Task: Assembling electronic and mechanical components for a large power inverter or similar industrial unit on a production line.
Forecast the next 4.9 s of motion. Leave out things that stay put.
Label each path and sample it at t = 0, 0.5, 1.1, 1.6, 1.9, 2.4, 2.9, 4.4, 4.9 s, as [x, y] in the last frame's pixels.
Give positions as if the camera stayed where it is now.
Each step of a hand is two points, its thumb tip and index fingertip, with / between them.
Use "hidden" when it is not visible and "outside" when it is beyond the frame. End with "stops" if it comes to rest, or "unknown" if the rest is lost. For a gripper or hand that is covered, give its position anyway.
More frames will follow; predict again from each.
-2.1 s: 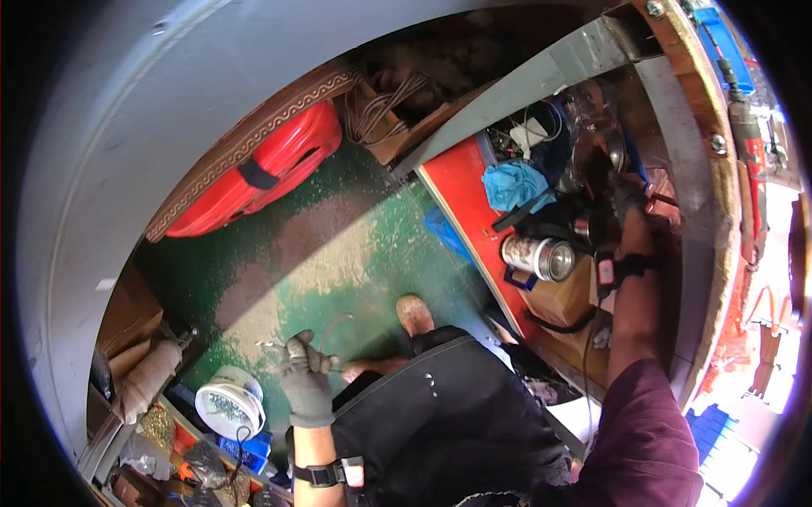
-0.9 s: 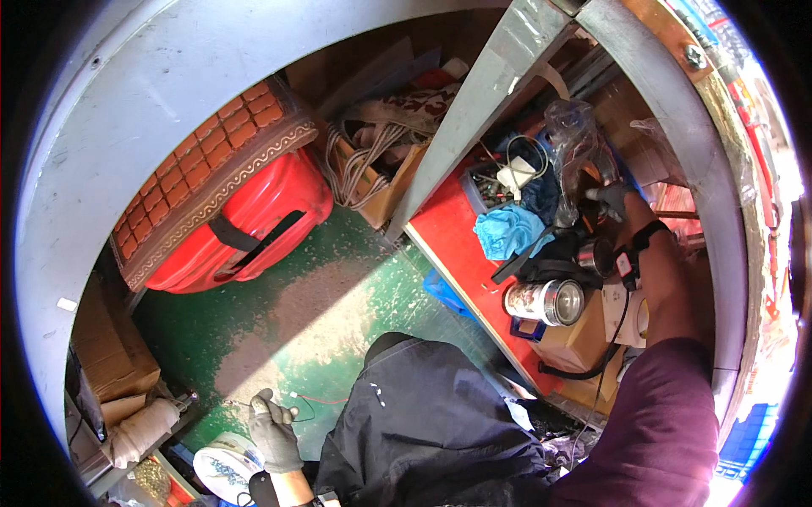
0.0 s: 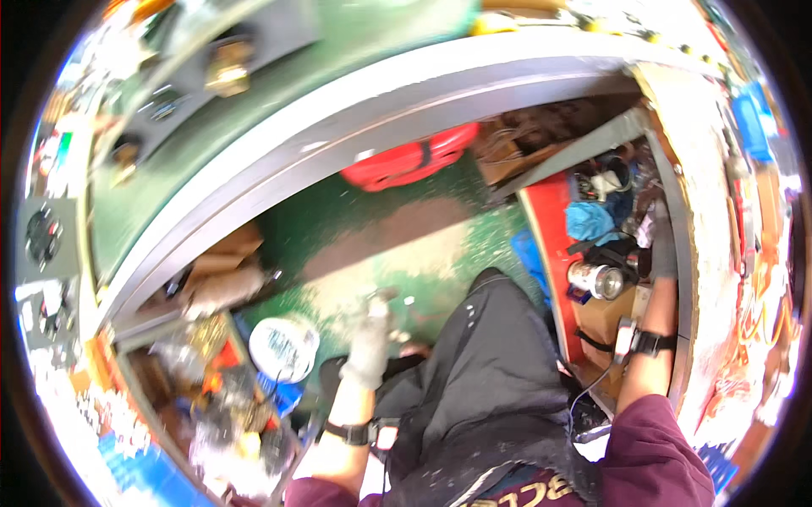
small sensor with red and black leads and white plug: [400, 323] [297, 484] outside [188, 98] [210, 71] [249, 33] [203, 69] [209, 78] [211, 100]
left hand: [374, 299]/[391, 298] outside outside [135, 163]/[199, 163] [179, 103]/[165, 91] [147, 126]/[143, 113] [156, 142]/[147, 99] [168, 66]/[164, 66] [161, 107]/[135, 66]
right hand: [649, 211]/[643, 213] [340, 500]/[317, 478] unknown

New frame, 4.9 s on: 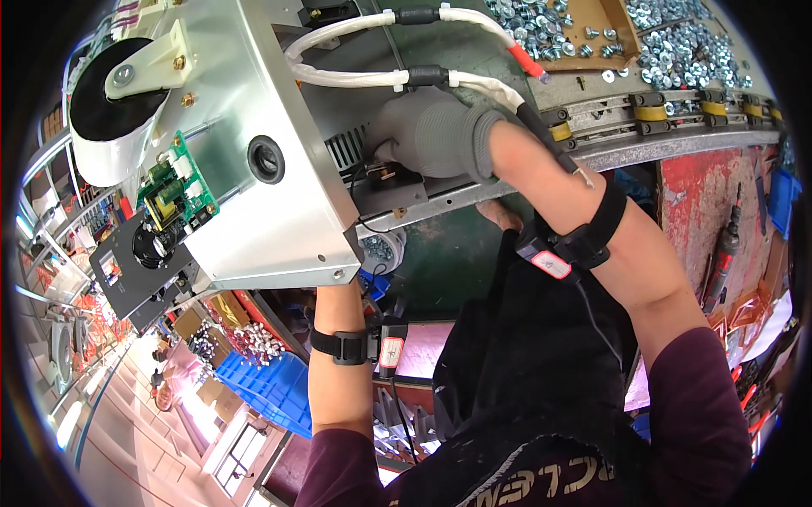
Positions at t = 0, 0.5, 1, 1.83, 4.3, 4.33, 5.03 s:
left hand: [304, 162]/[257, 140] [317, 170]/[299, 158] [323, 190]/[313, 180] [348, 164]/[334, 147] [414, 184]/[381, 180] [417, 183]/[380, 179] [412, 172]/[353, 182]
right hand: [384, 155]/[377, 151] [379, 158]/[380, 157] [377, 159]/[384, 155] [366, 183]/[382, 162] outside outside outside

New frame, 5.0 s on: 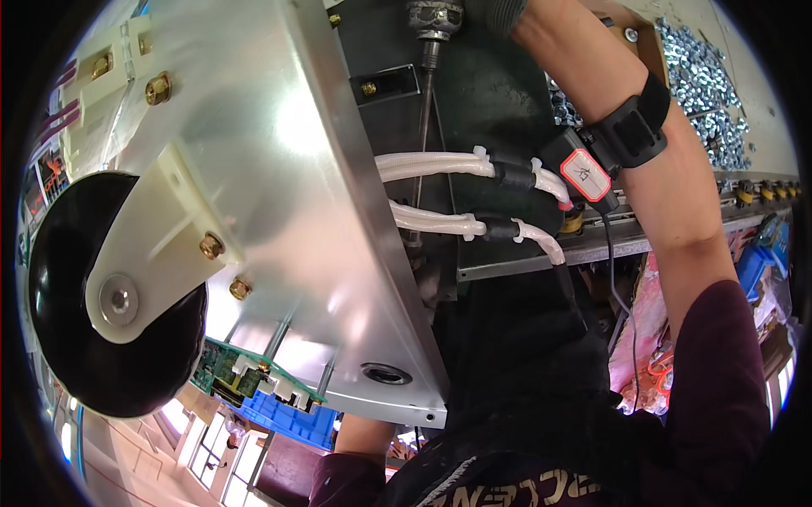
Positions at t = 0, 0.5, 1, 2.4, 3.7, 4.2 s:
left hand: [449, 274]/[380, 263] [427, 267]/[387, 248] [406, 320]/[393, 299] [266, 439]/[245, 437] [358, 270]/[374, 200] unknown

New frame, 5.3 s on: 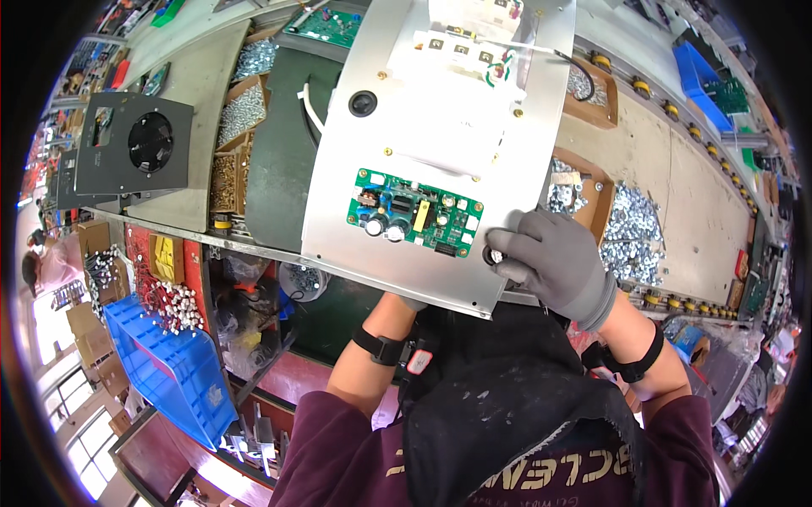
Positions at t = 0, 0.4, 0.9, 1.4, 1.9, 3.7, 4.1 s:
small sensor with red and black leads and white plug: [495, 256] [491, 248] [497, 241] [465, 15] stops
metal inverter chassis: [438, 139] [438, 139] [438, 139] [451, 91] [415, 90] [417, 146] [417, 146]
red pneumatic screwdriver: hidden hidden hidden hidden hidden [596, 354] [573, 372]
right hand: [503, 271]/[498, 239] [501, 267]/[497, 236] [514, 210]/[510, 191] [686, 72]/[690, 55] [546, 42]/[540, 31] [600, 343]/[594, 344] [587, 359]/[580, 355]

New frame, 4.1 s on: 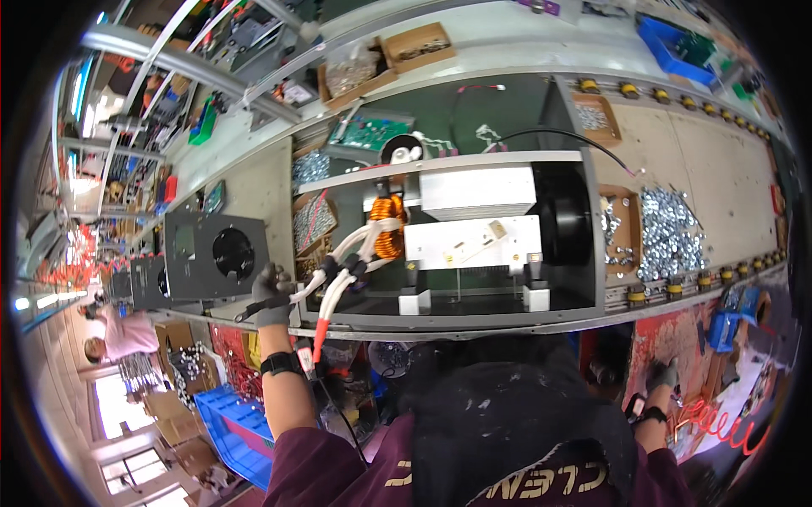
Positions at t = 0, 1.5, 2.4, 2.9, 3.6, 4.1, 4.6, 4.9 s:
red pneumatic screwdriver: [662, 376] [334, 275] [172, 322] [168, 332] [324, 220] [370, 261] [459, 262] [433, 238]
brass screw: hidden hidden [263, 261] [287, 242] [332, 209] [345, 226] [368, 235] [350, 223]
left hand: [270, 264]/[273, 266] [321, 261]/[321, 260] [246, 258]/[271, 252] [245, 252]/[287, 266] [307, 234]/[323, 242] [316, 263]/[320, 261] [369, 230]/[392, 232] [375, 240]/[396, 234]
right hand: [672, 360]/[665, 359] [298, 296]/[358, 235] [172, 349]/[146, 292] [185, 336]/[169, 302] [284, 237]/[344, 171] [366, 298]/[372, 193] [425, 274]/[467, 219] [393, 250]/[423, 204]

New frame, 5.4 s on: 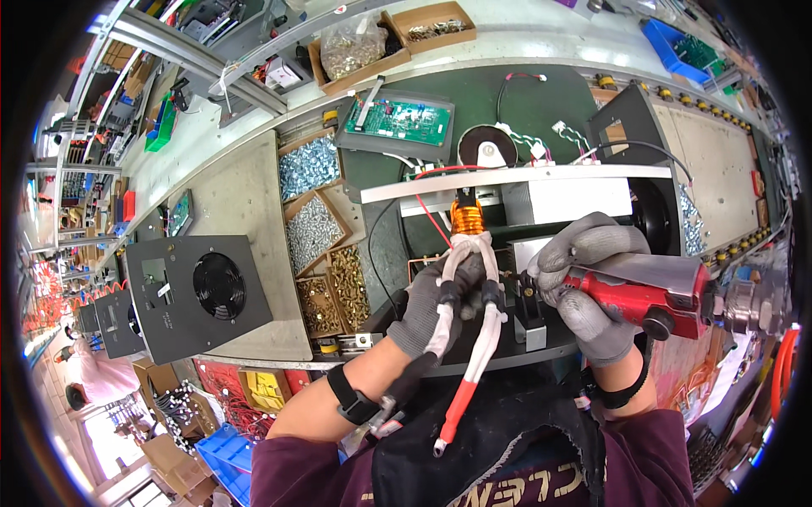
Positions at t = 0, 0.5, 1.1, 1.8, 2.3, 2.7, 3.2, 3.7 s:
red pneumatic screwdriver: [634, 289] [656, 288] [639, 302] outside outside outside outside outside
brass screw: [502, 275] [543, 276] [512, 263] hidden hidden hidden hidden hidden
brass screw: hidden hidden hidden [411, 352] [359, 443] [331, 486] [296, 473] [361, 452]
small green circuit board: hidden hidden hidden hidden hidden hidden [320, 476] [264, 503]
left hand: [473, 266]/[486, 257] [503, 283]/[516, 277] [497, 274]/[508, 265] [385, 351]/[439, 348] [344, 413]/[392, 403] [364, 473]/[351, 443] [314, 477]/[316, 479] [256, 503]/[257, 498]
right hand: [558, 306]/[585, 247] [585, 295]/[609, 242] [559, 290]/[588, 258] outside outside outside outside outside

